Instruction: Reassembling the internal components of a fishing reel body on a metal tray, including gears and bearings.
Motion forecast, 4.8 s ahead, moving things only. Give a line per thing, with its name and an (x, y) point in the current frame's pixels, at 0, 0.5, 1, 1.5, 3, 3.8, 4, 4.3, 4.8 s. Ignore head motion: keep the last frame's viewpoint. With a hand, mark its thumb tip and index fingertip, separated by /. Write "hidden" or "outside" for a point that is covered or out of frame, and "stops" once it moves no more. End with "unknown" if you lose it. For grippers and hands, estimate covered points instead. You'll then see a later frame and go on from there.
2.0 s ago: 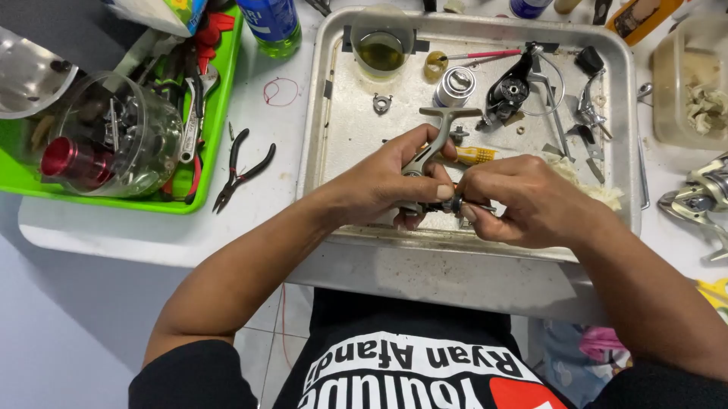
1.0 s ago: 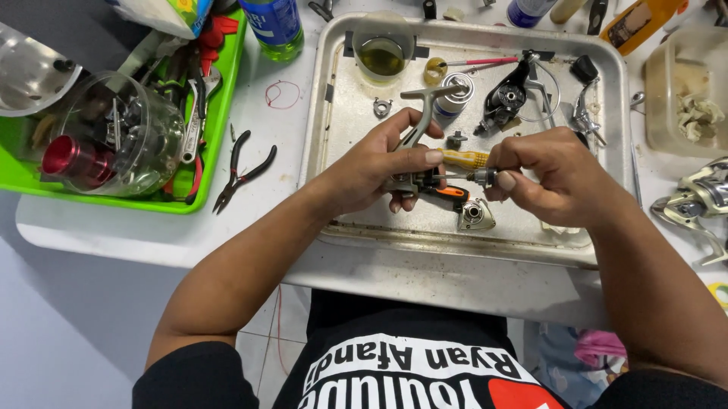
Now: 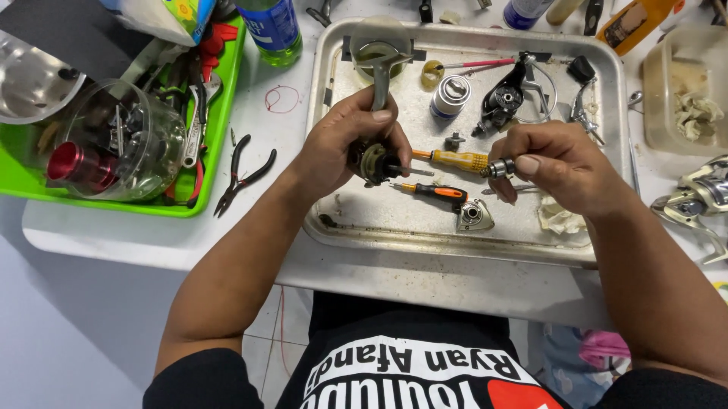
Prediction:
silver fishing reel body: (373, 157) (403, 194) (408, 200) (410, 201) (334, 151) (385, 185) (387, 186) (376, 171) (368, 168)
brass pinion gear: (489, 170) (454, 171) (449, 165) (449, 168) (361, 80) (427, 139) (428, 139) (421, 113) (409, 113)
cylindrical roller clutch bearing: (502, 168) (468, 172) (460, 165) (463, 168) hidden hidden hidden hidden hidden
small metal sleeve: hidden hidden hidden hidden (355, 74) (436, 136) (439, 135) (480, 100) hidden
thin steel main shaft: (414, 172) (435, 221) (441, 225) (444, 224) (326, 147) (407, 199) (415, 204) (405, 183) (380, 178)
left hand: (389, 116)/(386, 124) (437, 163)/(435, 160) (444, 168)/(449, 165) (446, 167)/(452, 168) (347, 94)/(366, 95) (407, 139)/(417, 143) (411, 141)/(421, 146) (394, 122)/(406, 126) (387, 110)/(407, 123)
right hand: (517, 166)/(516, 184) (484, 170)/(487, 185) (478, 161)/(473, 160) (455, 177)/(458, 154) (404, 120)/(401, 120) (431, 152)/(434, 122) (439, 143)/(444, 127) (480, 103)/(488, 95) (433, 145)/(434, 132)

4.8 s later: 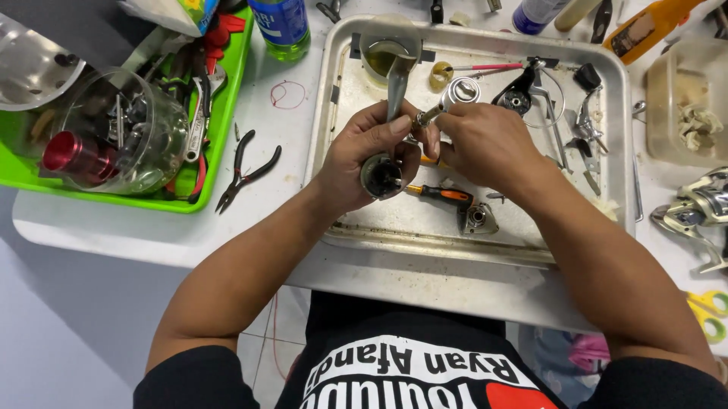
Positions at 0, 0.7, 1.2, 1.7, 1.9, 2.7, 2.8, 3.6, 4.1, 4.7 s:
silver fishing reel body: (383, 172) (400, 182) (394, 174) (355, 143) (358, 144) (357, 126) (341, 112) (352, 152) (390, 181) (411, 178)
brass pinion gear: (428, 117) (455, 135) (445, 124) (395, 77) (397, 77) (424, 67) (416, 70) (388, 103) (374, 120) (374, 120)
small ring ball bearing: (420, 120) (443, 139) (476, 124) (443, 132) (427, 136) (376, 150) (376, 150) hidden hidden hidden
crumpled white tissue: (606, 210) (606, 210) (606, 210) (606, 210) (606, 210) (606, 210) (606, 210) (606, 210) (629, 169) (462, 129)
thin steel main shaft: (395, 182) (427, 196) (424, 188) hidden hidden hidden (362, 90) (333, 145) (367, 174) (353, 161)
left hand: (406, 114)/(425, 127) (427, 138)/(434, 141) (420, 127)/(425, 135) (371, 84)/(392, 96) (375, 84)/(387, 103) (357, 66)/(382, 83) (329, 49)/(363, 55) (352, 101)/(394, 103) (410, 140)/(463, 134) (434, 139)/(437, 134)
right hand: (443, 149)/(444, 136) (437, 151)/(449, 122) (470, 127)/(479, 112) (385, 138)/(386, 127) (406, 132)/(402, 111) (442, 67)/(454, 77) (435, 66)/(442, 72) (570, 194)/(589, 173) (633, 175)/(652, 171) (444, 171)/(454, 125)

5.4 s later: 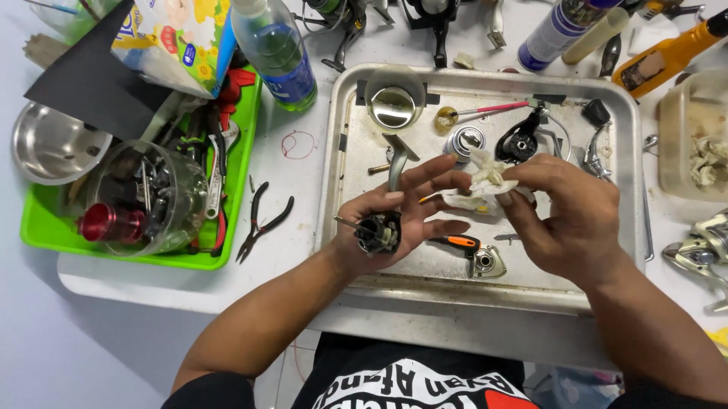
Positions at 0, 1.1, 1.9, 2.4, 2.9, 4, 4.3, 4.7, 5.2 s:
silver fishing reel body: (379, 229) (410, 243) (378, 232) (418, 250) (386, 190) (400, 214) (399, 213) (410, 189) (380, 183)
crumpled white tissue: (491, 180) (465, 237) (548, 343) stops
thin steel main shaft: (347, 223) hidden (360, 216) hidden hidden (394, 160) (398, 156) (414, 142) (357, 132)
left hand: (401, 198)/(453, 161) (427, 211)/(429, 206) (349, 155)/(465, 188) (382, 170)/(495, 232) (341, 141)/(428, 159) (368, 166)/(442, 171) (366, 160)/(425, 182) (428, 187)/(422, 163) (387, 172)/(393, 152)
right hand: (503, 191)/(506, 179) (447, 221)/(448, 228) (560, 223)/(556, 187) (488, 185)/(474, 209) (517, 152)/(499, 154) (511, 195)/(492, 167) (502, 206)/(486, 196) (468, 238)/(461, 211) (452, 251)/(462, 237)

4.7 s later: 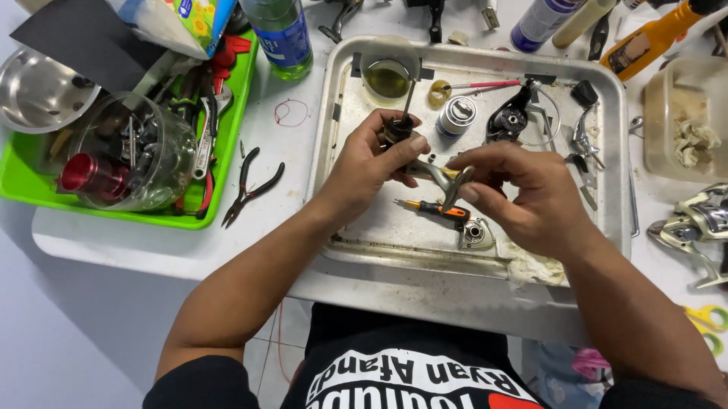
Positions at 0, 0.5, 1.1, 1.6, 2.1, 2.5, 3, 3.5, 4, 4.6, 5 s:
silver fishing reel body: (404, 145) (374, 131) (392, 148) (420, 164) (420, 165) (421, 161) (414, 157) (409, 159) (417, 154) (424, 158) (431, 167)
black and orange screwdriver: (441, 210) (440, 210) (481, 180) (465, 190) (467, 189) (470, 181) (489, 166) (515, 162) (452, 209) (442, 209) (442, 209)
thin steel main shaft: (408, 100) (353, 75) (378, 95) (424, 121) (423, 121) (441, 116) (415, 105) (389, 106) (393, 103) (399, 113) (405, 121)
left hand: (422, 144)/(416, 125) (381, 115)/(387, 102) (387, 135)/(423, 116) (430, 166)/(453, 143) (429, 159)/(453, 135) (430, 149)/(454, 129) (421, 137)/(424, 134) (412, 131)/(405, 133) (409, 166)/(409, 123) (418, 183)/(415, 134) (417, 163)/(418, 142)
right hand: (459, 191)/(453, 166) (444, 222)/(454, 208) (479, 195)/(479, 162) (448, 199)/(444, 171) (445, 188)/(436, 173) (452, 182)/(446, 165) (463, 174)/(460, 152) (506, 170)/(495, 154) (458, 224)/(443, 206) (447, 202)/(454, 182) (429, 200)/(443, 185)

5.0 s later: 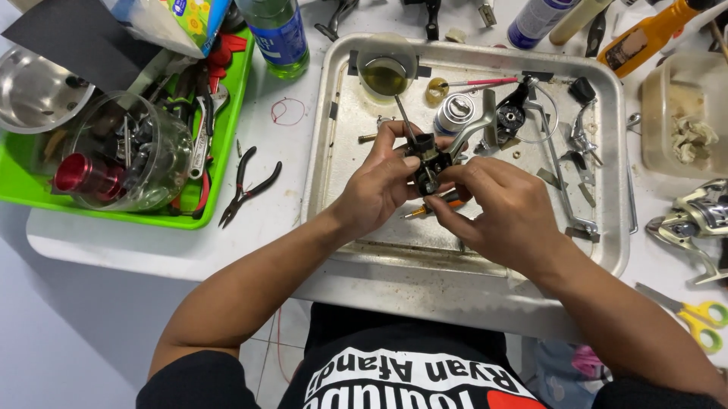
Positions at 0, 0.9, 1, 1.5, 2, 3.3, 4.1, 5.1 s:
silver fishing reel body: (430, 164) (426, 173) (427, 189) (439, 216) (433, 211) (436, 210) (414, 155) (372, 127)
thin steel main shaft: (404, 117) (415, 117) (433, 139) (460, 174) (458, 170) (439, 202) (411, 174) (381, 200)
small metal slider block: hidden hidden hidden hidden hidden (413, 231) (420, 196) hidden
left hand: (416, 160)/(417, 139) (412, 155)/(421, 146) (424, 163)/(434, 162) (439, 191)/(472, 197) (436, 181)/(464, 195) (439, 180)/(466, 189) (393, 149)/(411, 129) (349, 115)/(366, 95)
right hand: (428, 197)/(442, 182) (435, 206)/(458, 187) (497, 163)/(503, 158) (471, 148)/(465, 170) (474, 141)/(461, 158) (460, 160)/(460, 183) (422, 192)/(434, 182) (397, 199)/(413, 200)

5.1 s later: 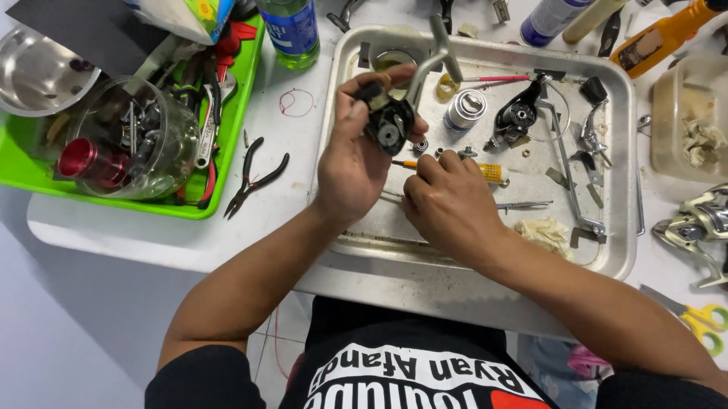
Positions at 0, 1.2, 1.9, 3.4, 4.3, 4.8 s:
silver fishing reel body: (389, 120) (428, 147) (423, 145) (436, 152) (430, 148) (428, 145)
thin steel main shaft: (390, 195) (351, 183) stops
left hand: (366, 107)/(384, 88) (418, 154)/(439, 130) (415, 151)/(434, 125) (422, 151)/(451, 130) (414, 147)/(443, 126) (408, 141)/(437, 118)
right hand: (406, 194)/(422, 196) (435, 168)/(439, 164) (431, 171)/(434, 159) (440, 172)/(444, 161) (436, 165)/(433, 160) (434, 168)/(433, 156)

